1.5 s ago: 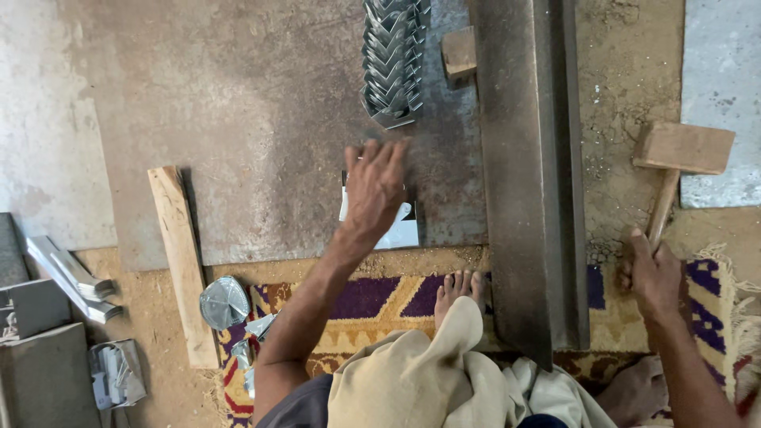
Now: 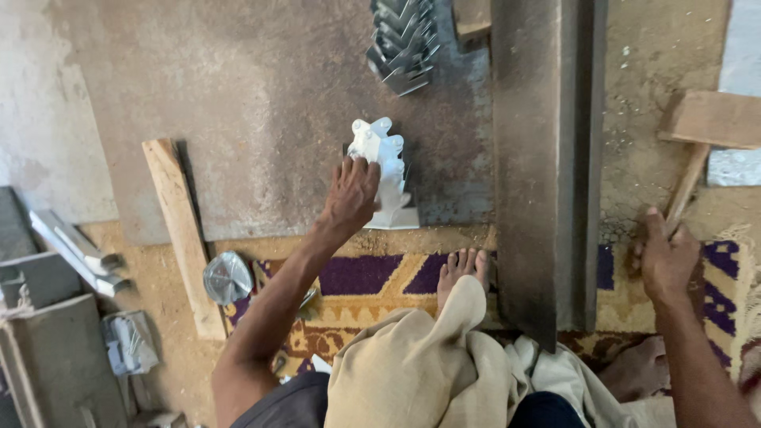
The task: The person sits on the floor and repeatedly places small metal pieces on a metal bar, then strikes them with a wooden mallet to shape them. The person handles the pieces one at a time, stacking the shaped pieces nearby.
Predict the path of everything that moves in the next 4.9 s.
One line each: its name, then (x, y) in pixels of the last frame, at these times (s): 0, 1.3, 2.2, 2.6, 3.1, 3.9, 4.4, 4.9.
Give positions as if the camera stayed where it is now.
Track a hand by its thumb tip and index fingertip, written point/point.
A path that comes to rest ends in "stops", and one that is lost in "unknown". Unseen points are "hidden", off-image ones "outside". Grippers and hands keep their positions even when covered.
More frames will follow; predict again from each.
wooden mallet: (704, 145) (726, 135) (726, 135) (726, 135) (726, 135) (713, 146) (654, 117) outside
scalloped sheet-metal corner piece: (382, 172) (566, 92) (548, 113) (545, 103) (551, 97) (547, 82) stops
left hand: (381, 209)/(377, 175) (536, 29)/(526, 55) (530, 55)/(508, 62) (526, 43)/(499, 44) (551, 52)/(502, 48) (527, 25)/(500, 33) (528, 25)/(501, 33) (531, 39)/(500, 14)
right hand: (651, 212)/(646, 233) (662, 99)/(681, 99) (579, 49)/(571, 33) (570, 41)/(570, 19) (605, 62)/(628, 44) (664, 210)/(667, 217) (617, 214)/(600, 233) (677, 219)/(637, 234)

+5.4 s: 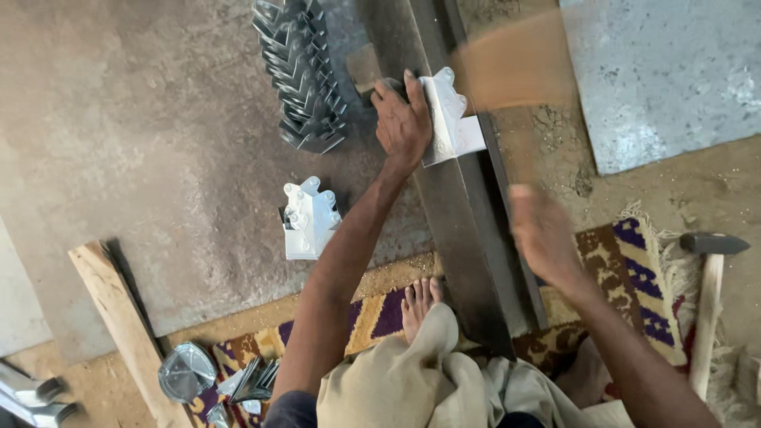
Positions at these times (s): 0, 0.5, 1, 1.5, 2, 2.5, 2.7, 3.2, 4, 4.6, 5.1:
wooden mallet: (518, 107) (526, 94) (562, 133) (735, 115) (684, 92) (512, 88) (608, 55) (561, 109) (581, 141) stops
scalloped sheet-metal corner piece: (447, 119) (445, 118) (453, 120) (430, 102) (438, 101) (437, 101) (440, 103) (443, 127) (309, 153) (315, 159) (309, 140)
left hand: (412, 75)/(391, 82) (410, 82)/(387, 66) (466, 165)/(489, 117) (423, 99)/(421, 113) (423, 100)/(422, 116) (426, 98)/(426, 113) (429, 104)/(423, 116) (441, 154)/(437, 135) (320, 163)/(261, 149) (319, 175)/(286, 138) (329, 145)/(292, 143)
right hand: (530, 196)/(520, 224) (523, 189)/(524, 208) (546, 213)/(549, 231) (676, 221)/(637, 236) (589, 198)/(557, 224) (553, 161)/(533, 195) (558, 156)/(533, 185) (561, 182)/(551, 205) (557, 207)/(563, 224) stops

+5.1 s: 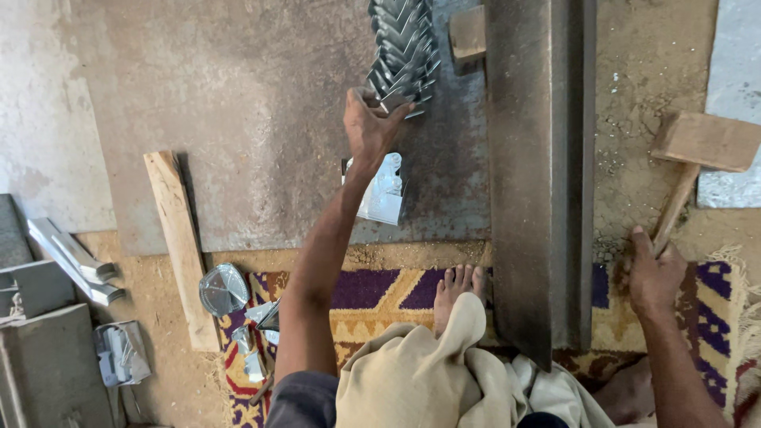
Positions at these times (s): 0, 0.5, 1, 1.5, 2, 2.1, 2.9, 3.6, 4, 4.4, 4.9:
scalloped sheet-metal corner piece: (380, 190) (378, 177) (407, 187) (451, 182) (426, 206) (403, 181) (566, 83) (567, 104) (559, 88) (566, 103) (569, 91)
scalloped sheet-metal corner piece: hidden hidden (422, 198) (458, 191) (434, 207) (457, 204) stops
left hand: (411, 108)/(373, 97) (403, 214)/(346, 160) (425, 211)/(375, 151) (459, 200)/(423, 165) (420, 218)/(375, 172) (414, 211)/(357, 162) (546, 102)/(497, 79) (536, 46)/(512, 59) (525, 64)/(497, 69) (541, 57)/(493, 59) (552, 56)/(503, 53)
right hand: (638, 229)/(636, 247) (637, 230)/(636, 247) (636, 231)/(636, 250) (616, 225)/(614, 223) (463, 226)/(464, 221) (473, 225)/(483, 212) (623, 186)/(628, 186) (570, 42)/(596, 21) (575, 60)/(566, 37) (584, 64)/(601, 43) (631, 224)/(649, 236)

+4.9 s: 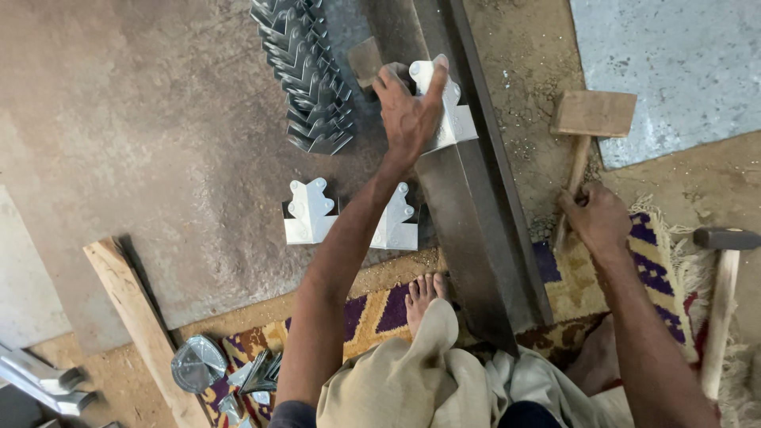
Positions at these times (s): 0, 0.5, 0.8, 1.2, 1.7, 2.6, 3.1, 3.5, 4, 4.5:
wooden mallet: (585, 137) (660, 87) (575, 93) (631, 103) (540, 61) (558, 128) (587, 112) (517, 152) (681, 81) (486, 96)
left hand: (440, 70)/(401, 74) (410, 63)/(389, 71) (412, 61)/(387, 66) (411, 60)/(386, 67) (414, 71)/(384, 76) (458, 153)/(495, 119) (436, 95)/(431, 107) (431, 100)/(428, 115) stops
right hand: (560, 196)/(579, 203) (599, 197)/(570, 215) (555, 200)/(540, 229) (553, 194)/(539, 221) (557, 170)/(544, 204) (545, 204)/(547, 224) (600, 197)/(570, 226) (565, 217)/(546, 250) (595, 188)/(561, 213) (540, 168)/(527, 197)

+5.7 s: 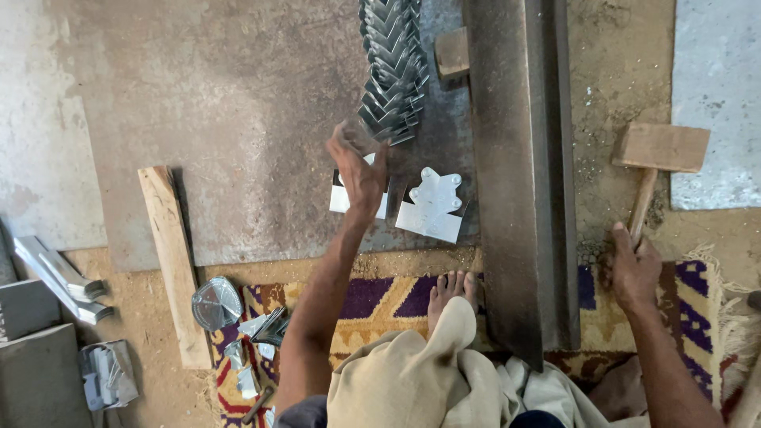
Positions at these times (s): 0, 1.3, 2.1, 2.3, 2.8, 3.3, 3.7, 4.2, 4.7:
wooden mallet: (652, 169) (652, 173) (653, 169) (653, 169) (658, 169) (658, 169) (658, 169) (652, 172) (647, 138)
scalloped sheet-metal corner piece: (361, 138) (393, 124) hidden hidden hidden hidden hidden hidden hidden
scalloped sheet-metal corner piece: (432, 206) (443, 249) (539, 123) (538, 125) (537, 126) (529, 130) (532, 133) (530, 121) (534, 120)
left hand: (388, 142)/(352, 122) (423, 247)/(411, 212) (530, 122)/(507, 107) (521, 101)/(500, 97) (511, 74)/(494, 86) (503, 90)/(481, 94) (526, 95)/(481, 83) (517, 76)/(486, 78) (500, 73)/(481, 77)
right hand: (618, 226)/(616, 247) (617, 228)/(615, 248) (615, 229)/(615, 246) (626, 232)/(626, 246) (558, 84)/(579, 73) (548, 83)/(543, 67) (571, 99)/(586, 87) (617, 229)/(623, 241) (637, 229)/(607, 251)

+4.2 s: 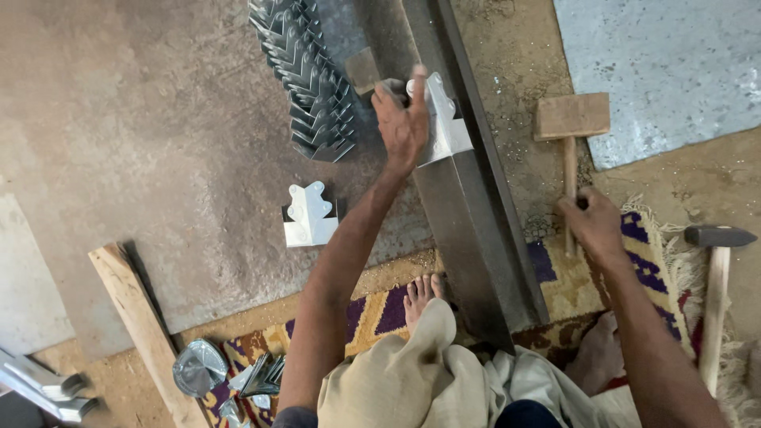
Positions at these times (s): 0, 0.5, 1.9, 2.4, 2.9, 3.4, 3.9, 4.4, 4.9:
wooden mallet: (570, 139) (539, 117) (507, 82) (553, 135) (537, 145) (572, 64) (524, 83) (587, 131) (589, 149)
scalloped sheet-metal corner piece: (441, 121) (446, 120) (448, 118) (442, 106) (426, 109) (439, 113) (438, 110) (434, 110) (387, 188)
left hand: (423, 80)/(400, 87) (408, 80)/(395, 87) (410, 83)/(389, 76) (462, 142)/(491, 117) (451, 93)/(429, 108) (425, 103)/(423, 121) (425, 101)/(426, 112) (428, 104)/(424, 111) (376, 195)/(371, 178)
right hand: (557, 197)/(566, 207) (558, 199)/(541, 225) (516, 178)/(521, 202) (542, 205)/(544, 221) (535, 212)/(529, 225) (553, 171)/(539, 202) (557, 161)/(543, 176) (577, 201)/(569, 233) (568, 209)/(570, 229)

